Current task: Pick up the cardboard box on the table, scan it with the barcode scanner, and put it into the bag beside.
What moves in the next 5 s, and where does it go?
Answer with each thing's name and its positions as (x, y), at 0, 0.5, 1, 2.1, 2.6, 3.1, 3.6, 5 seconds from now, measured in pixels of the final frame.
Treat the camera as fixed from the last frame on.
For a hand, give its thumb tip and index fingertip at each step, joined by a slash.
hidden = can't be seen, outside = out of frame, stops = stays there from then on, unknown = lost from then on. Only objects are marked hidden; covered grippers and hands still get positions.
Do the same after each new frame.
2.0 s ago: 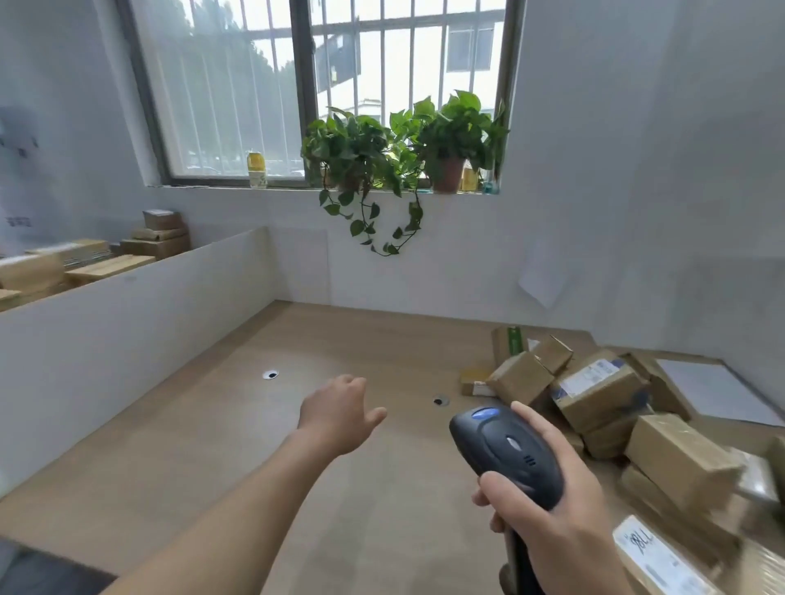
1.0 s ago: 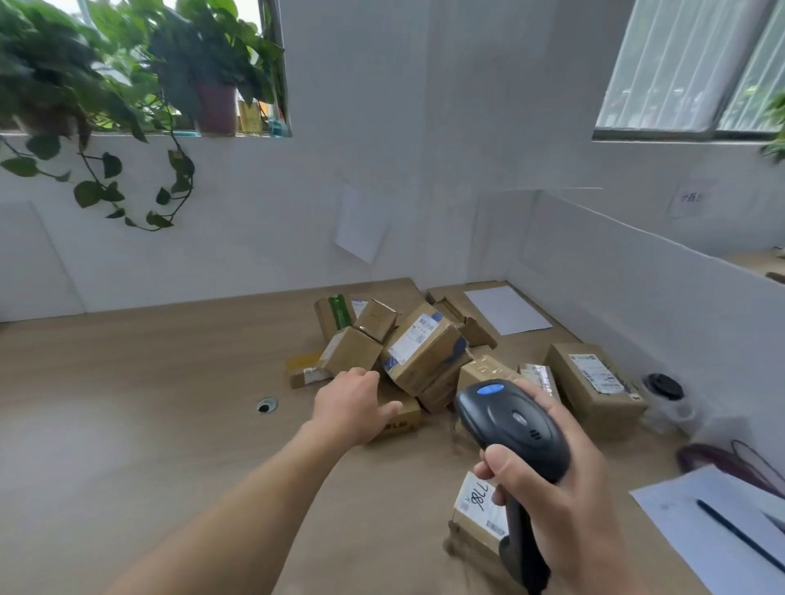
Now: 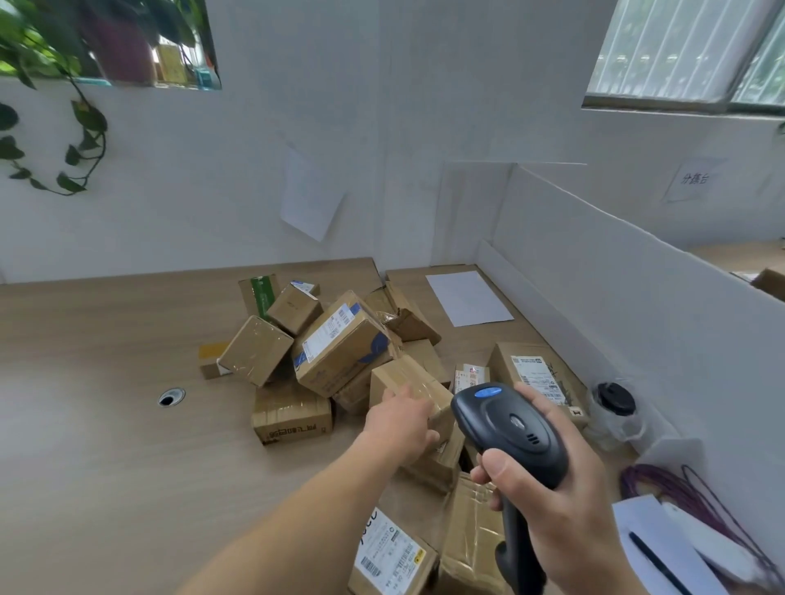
black barcode scanner: (510, 432) (520, 441) (512, 462) outside outside outside outside hidden
small cardboard box with white label: (412, 393) (413, 417) (399, 420) outside outside outside outside outside
left hand: (436, 429)/(428, 408) (433, 417)/(408, 408) (400, 450)/(371, 412) outside outside outside outside unknown
right hand: (486, 472)/(505, 384) (496, 489)/(510, 398) (482, 512)/(501, 405) outside outside outside outside unknown

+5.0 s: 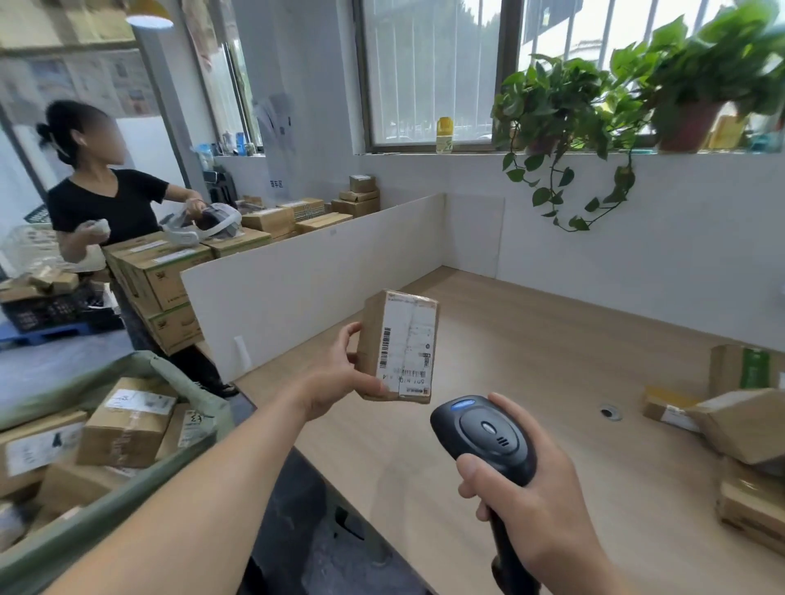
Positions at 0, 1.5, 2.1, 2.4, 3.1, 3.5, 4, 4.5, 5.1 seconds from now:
black barcode scanner: (485, 438) (212, 349) (236, 357) (252, 349) (216, 361) (117, 374) (81, 386) (80, 392) (91, 396)
small cardboard box with white label: (400, 346) (190, 309) (205, 344) (217, 343) (166, 364) (97, 424) (99, 458) (118, 478) (130, 479)
left hand: (387, 396)/(367, 327) (192, 356)/(184, 306) (178, 362)/(208, 326) (185, 361)/(215, 326) (136, 386)/(165, 346) (79, 455)/(105, 402) (80, 512)/(113, 443) (99, 530)/(137, 472) (137, 494)/(149, 462)
right hand: (453, 482)/(478, 399) (181, 377)/(222, 326) (225, 399)/(215, 337) (234, 388)/(239, 328) (196, 397)/(216, 338) (92, 410)/(118, 355) (53, 413)/(92, 366) (45, 420)/(97, 371) (69, 427)/(90, 377)

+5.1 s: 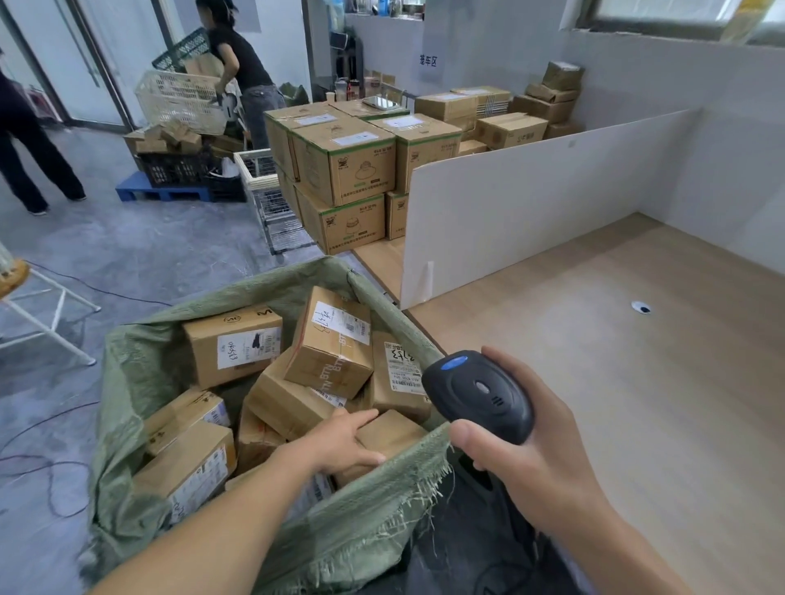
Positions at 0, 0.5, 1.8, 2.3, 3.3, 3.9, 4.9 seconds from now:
black barcode scanner: (478, 396) (628, 457) hidden hidden hidden hidden outside
small cardboard box with white label: (386, 444) (366, 447) stops
left hand: (386, 459)/(378, 410) (418, 391)/(398, 372) outside outside outside outside outside
right hand: (447, 439)/(470, 361) (610, 524)/(607, 392) unknown

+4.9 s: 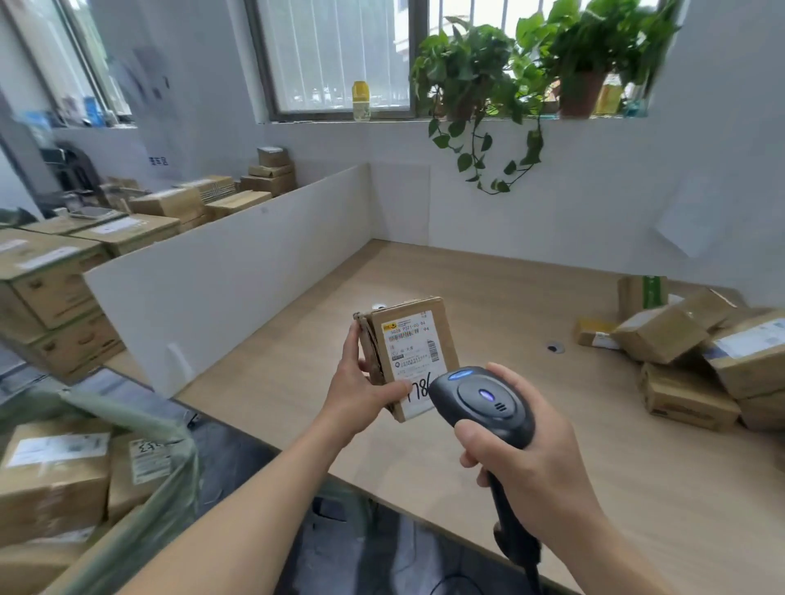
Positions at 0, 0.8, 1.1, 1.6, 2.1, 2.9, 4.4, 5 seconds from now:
black barcode scanner: (482, 406) (235, 351) (209, 353) (72, 394) outside outside (110, 420) (666, 484)
cardboard box marked 7786: (410, 357) (146, 325) (129, 340) outside outside outside outside hidden
left hand: (412, 387)/(360, 317) (219, 360)/(164, 307) (180, 374)/(106, 325) (22, 444)/outside outside outside (57, 323)/outside (478, 354)/(445, 294)
right hand: (459, 436)/(477, 372) (213, 381)/(229, 327) (191, 384)/(197, 330) (50, 423)/(62, 364) outside outside (62, 475)/(123, 379) (631, 539)/(653, 427)

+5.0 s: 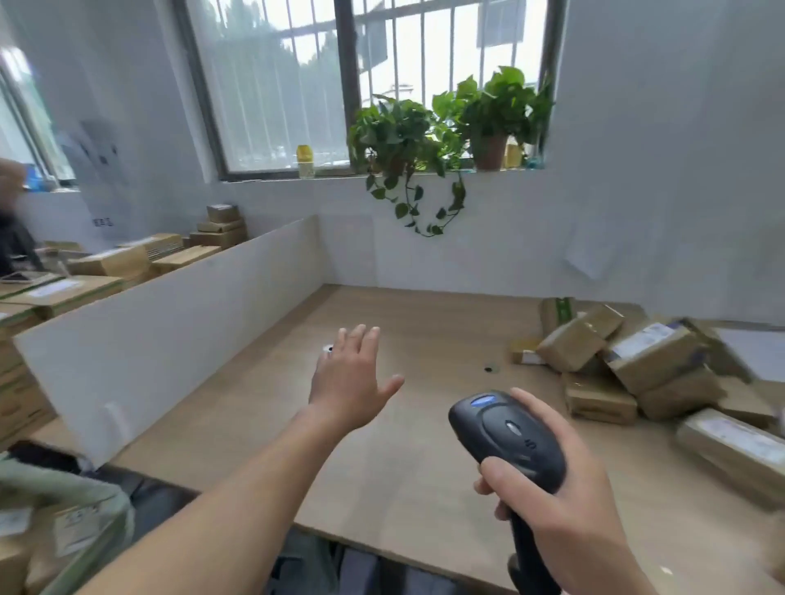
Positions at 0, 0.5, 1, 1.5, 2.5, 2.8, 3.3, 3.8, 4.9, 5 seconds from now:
black barcode scanner: (508, 439) outside outside outside (668, 382) (543, 355) (491, 344) (507, 337) (303, 363) (241, 373)
taped cardboard box with handwritten Chinese characters: hidden outside outside outside (570, 356) (473, 318) (413, 307) (421, 315) (226, 366) (176, 373)
left hand: (400, 370)/(372, 322) (634, 375)/(607, 327) outside/(775, 417) outside (557, 404)/(515, 352) (461, 360)/(423, 311) (403, 354)/(363, 302) (409, 362)/(363, 309) (230, 410)/(182, 364) (185, 418)/(140, 372)
right hand: (484, 483)/(501, 400) (780, 464)/outside outside outside (664, 407)/(650, 359) (535, 382)/(531, 337) (482, 371)/(479, 324) (508, 363)/(488, 315) (293, 398)/(293, 341) (228, 404)/(236, 349)

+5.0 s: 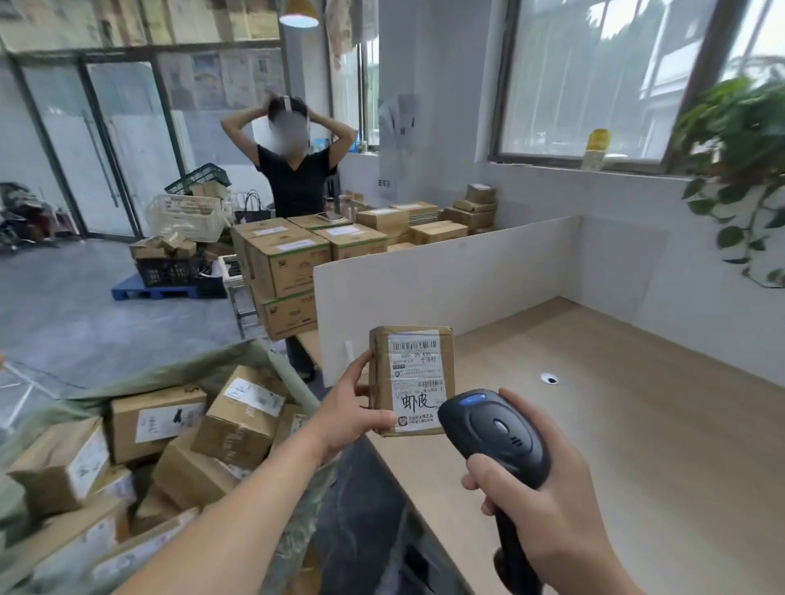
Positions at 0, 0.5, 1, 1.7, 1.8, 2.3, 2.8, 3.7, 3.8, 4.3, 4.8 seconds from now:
black barcode scanner: (494, 437) (300, 360) (257, 365) (241, 360) (235, 361) (217, 368) (285, 386) hidden hidden hidden hidden
taped cardboard box with handwritten Chinese characters: (412, 379) (251, 377) (191, 429) (120, 438) (113, 444) (114, 479) (95, 464) hidden hidden hidden hidden
left hand: (400, 424)/(377, 349) (235, 414)/(239, 361) (168, 457)/(180, 424) (90, 461)/(102, 456) (76, 466)/(89, 463) (92, 484)/(94, 486) (209, 402)/(197, 380) outside outside outside outside
right hand: (471, 481)/(492, 393) (273, 381)/(306, 337) (232, 381)/(264, 343) (220, 377)/(246, 342) (216, 379)/(240, 343) (194, 387)/(226, 348) (258, 410)/(295, 361) unknown

